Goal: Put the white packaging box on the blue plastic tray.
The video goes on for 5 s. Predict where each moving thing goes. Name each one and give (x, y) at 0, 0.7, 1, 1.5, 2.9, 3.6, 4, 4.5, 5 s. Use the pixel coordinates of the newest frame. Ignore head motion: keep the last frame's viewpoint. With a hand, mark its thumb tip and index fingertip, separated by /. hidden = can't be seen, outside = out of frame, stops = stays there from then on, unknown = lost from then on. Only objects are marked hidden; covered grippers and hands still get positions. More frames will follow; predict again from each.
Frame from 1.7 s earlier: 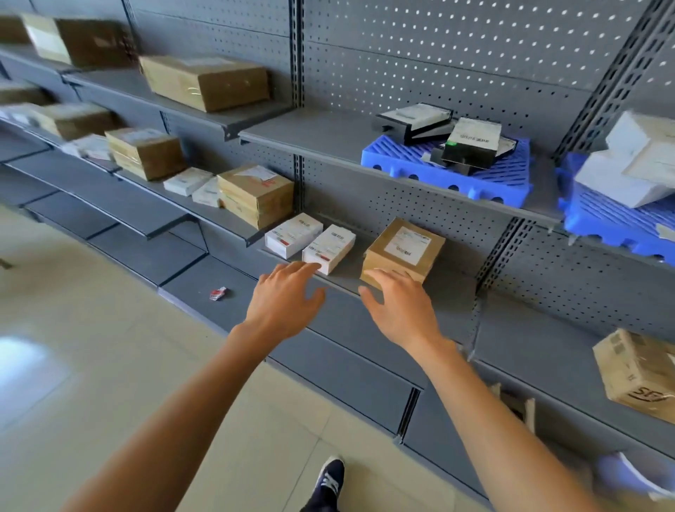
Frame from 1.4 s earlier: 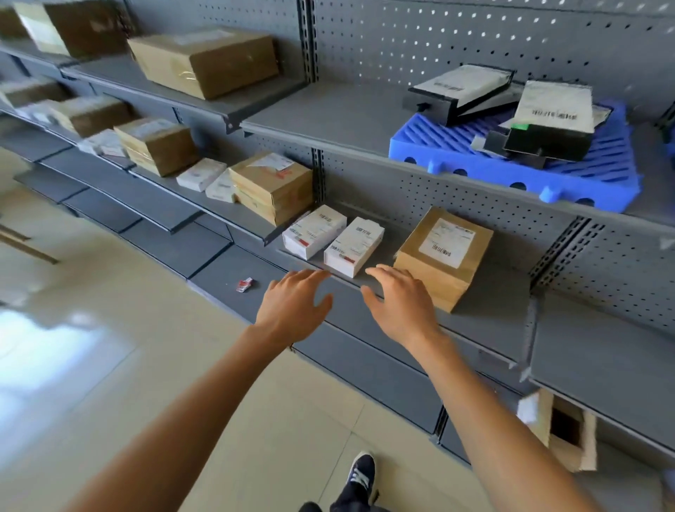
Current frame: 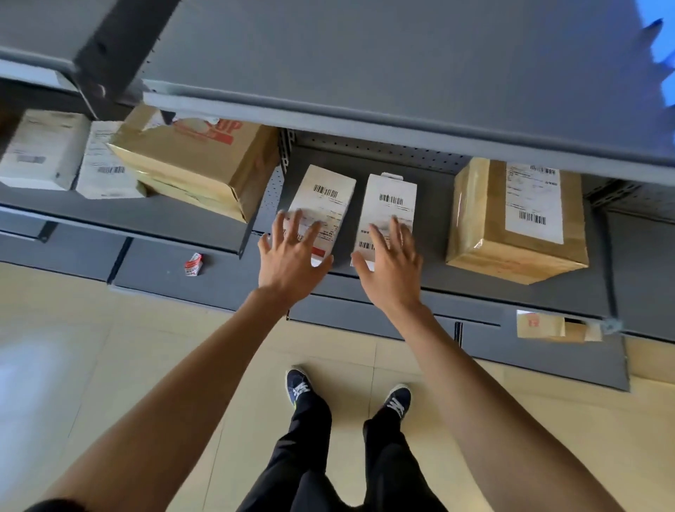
white box with red stripe: (320, 209) (319, 222) (319, 225) (318, 243) hidden hidden hidden hidden hidden
white box with hang tab: (386, 216) (387, 240) (388, 245) (394, 271) hidden hidden hidden hidden hidden
left hand: (332, 258)/(317, 222) (324, 273)/(316, 236) (321, 276)/(317, 237) (319, 301)/(316, 260) unknown
right hand: (356, 254)/(373, 229) (358, 280)/(371, 258) (358, 285)/(372, 261) (369, 319)/(385, 291) unknown

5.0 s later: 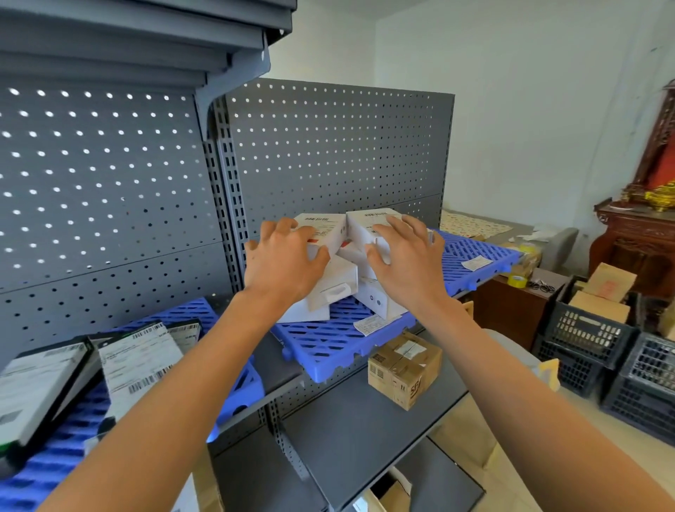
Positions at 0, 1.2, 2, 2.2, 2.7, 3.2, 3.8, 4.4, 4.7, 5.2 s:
white box with red stripe: (320, 232) (296, 252) stops
white box with hang tab: (374, 231) (388, 243) stops
left hand: (322, 247)/(311, 233) (317, 472)/(309, 428) outside unknown
right hand: (373, 245)/(376, 231) (363, 463)/(360, 420) outside unknown

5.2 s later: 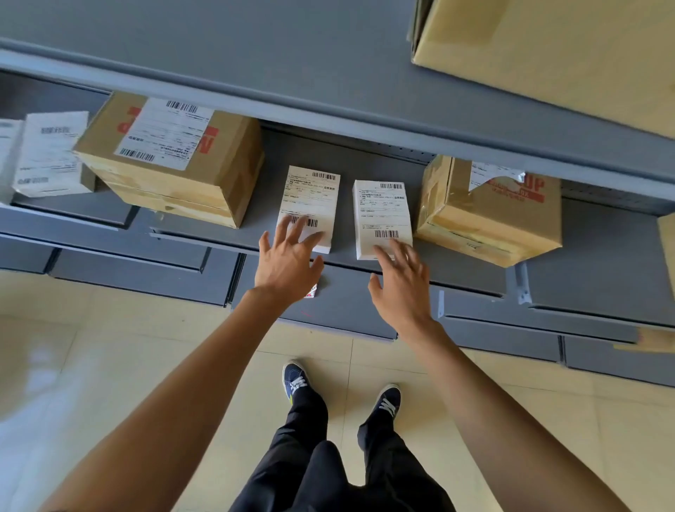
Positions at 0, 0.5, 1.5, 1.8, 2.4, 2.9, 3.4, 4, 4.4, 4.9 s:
flat white labeled box: (308, 207) (308, 209) (309, 245) (391, 322) outside outside outside outside outside outside
flat white labeled box: (382, 219) (381, 220) (410, 277) (516, 372) outside hidden hidden outside hidden outside
left hand: (323, 256)/(321, 231) (333, 250)/(319, 216) (318, 296)/(318, 268) (390, 383)/(397, 346) outside outside outside outside outside outside
right hand: (377, 277)/(378, 252) (358, 261)/(373, 229) (389, 321)/(406, 294) (474, 415)/(503, 381) outside outside outside outside outside outside

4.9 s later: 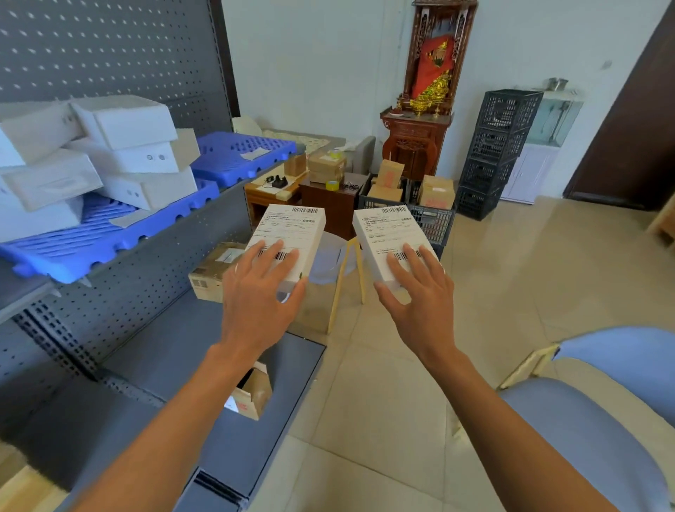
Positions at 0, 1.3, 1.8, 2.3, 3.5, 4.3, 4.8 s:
flat white labeled box: (286, 244) (246, 119) (233, 120) (242, 126) (258, 142) hidden hidden
flat white labeled box: (393, 244) (297, 106) (283, 106) (287, 111) (303, 130) hidden hidden
left hand: (303, 281)/(289, 253) (255, 146)/(242, 137) (238, 145)/(219, 137) (242, 149)/(226, 146) (197, 308)/(160, 296) unknown
right hand: (382, 285)/(392, 258) (284, 142)/(284, 129) (262, 144)/(260, 132) (264, 151)/(262, 132) (224, 264)/(208, 248) outside unknown

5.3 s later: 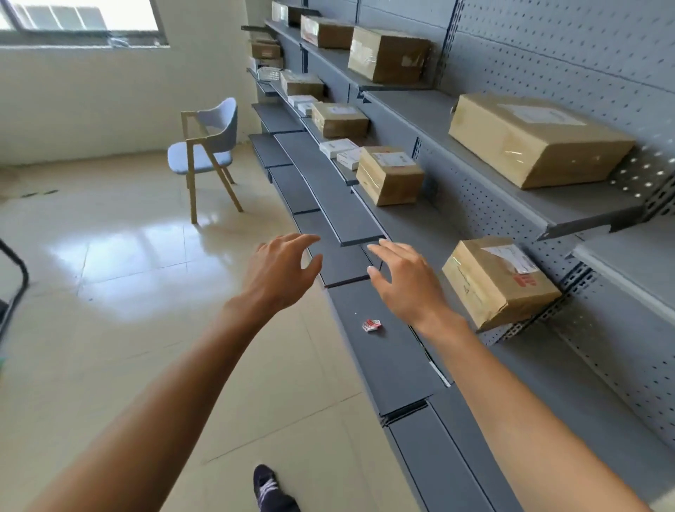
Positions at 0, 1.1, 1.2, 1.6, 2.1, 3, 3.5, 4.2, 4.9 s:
flat white labeled box: (337, 148) (337, 148) (337, 148) (337, 148) (337, 148) (337, 148) (337, 148) (337, 146) (324, 134)
flat white labeled box: (350, 158) (350, 158) (350, 158) (350, 158) (350, 158) (350, 158) (350, 158) (350, 156) (330, 149)
left hand: (320, 255)/(319, 237) (284, 148)/(283, 143) (284, 146)/(283, 141) (279, 132)/(281, 128) (284, 125)/(289, 122) (326, 144)/(331, 138) (331, 151)/(336, 148) (324, 154)/(335, 148) (309, 142)/(319, 135)
right hand: (372, 267)/(373, 244) (314, 155)/(317, 146) (314, 152)/(317, 144) (305, 141)/(309, 136) (309, 136)/(316, 132) (340, 155)/(349, 152) (334, 164)/(345, 158) (332, 160)/(342, 159) (313, 152)/(323, 151)

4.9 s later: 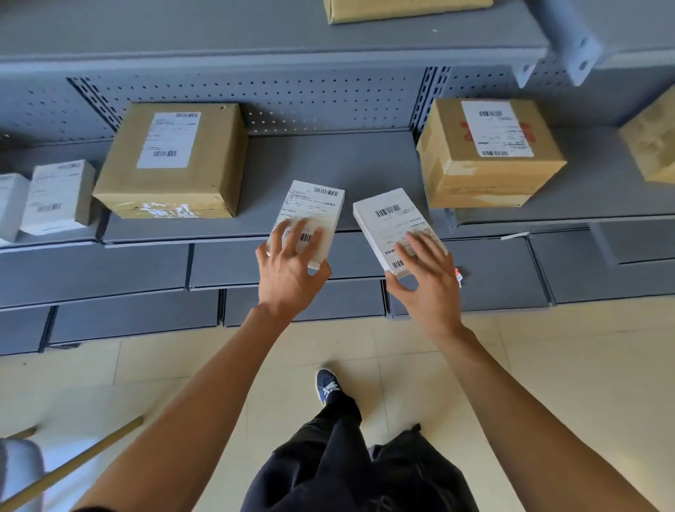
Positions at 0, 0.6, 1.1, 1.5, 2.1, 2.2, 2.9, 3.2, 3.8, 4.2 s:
flat white labeled box: (307, 221) (492, 288) outside outside outside outside outside outside outside outside
flat white labeled box: (398, 229) (657, 335) outside outside outside outside outside outside outside outside
left hand: (322, 263)/(318, 232) (495, 356)/(501, 317) outside outside outside outside outside outside outside outside
right hand: (391, 269)/(401, 247) (629, 395)/(666, 373) outside outside outside outside outside outside outside outside

